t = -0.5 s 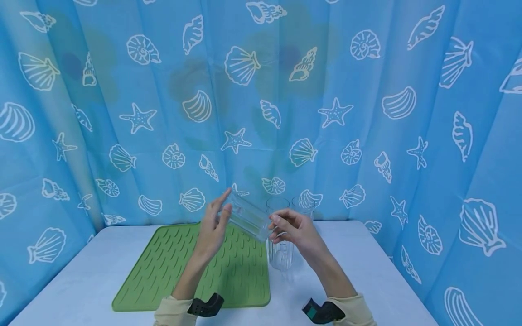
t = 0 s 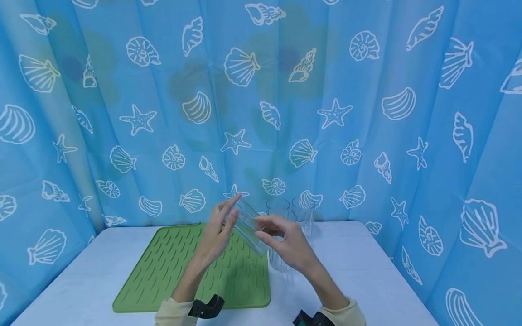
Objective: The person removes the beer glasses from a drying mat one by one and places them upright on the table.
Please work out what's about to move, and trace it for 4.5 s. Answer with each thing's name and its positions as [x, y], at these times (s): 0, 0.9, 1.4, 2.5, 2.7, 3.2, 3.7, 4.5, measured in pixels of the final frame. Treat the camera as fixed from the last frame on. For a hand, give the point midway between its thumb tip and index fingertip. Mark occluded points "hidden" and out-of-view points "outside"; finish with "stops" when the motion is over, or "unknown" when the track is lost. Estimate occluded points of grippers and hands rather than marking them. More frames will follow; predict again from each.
clear beer glass: [249, 225] [251, 224] [256, 218] [282, 214] [290, 213] [303, 214] [315, 216] [309, 243]
left hand: [244, 201] [245, 203] [239, 206] [205, 262] [201, 270] unknown
right hand: [259, 224] [257, 232] [264, 228] [289, 229] [296, 229] [307, 229] [316, 227] [316, 250]

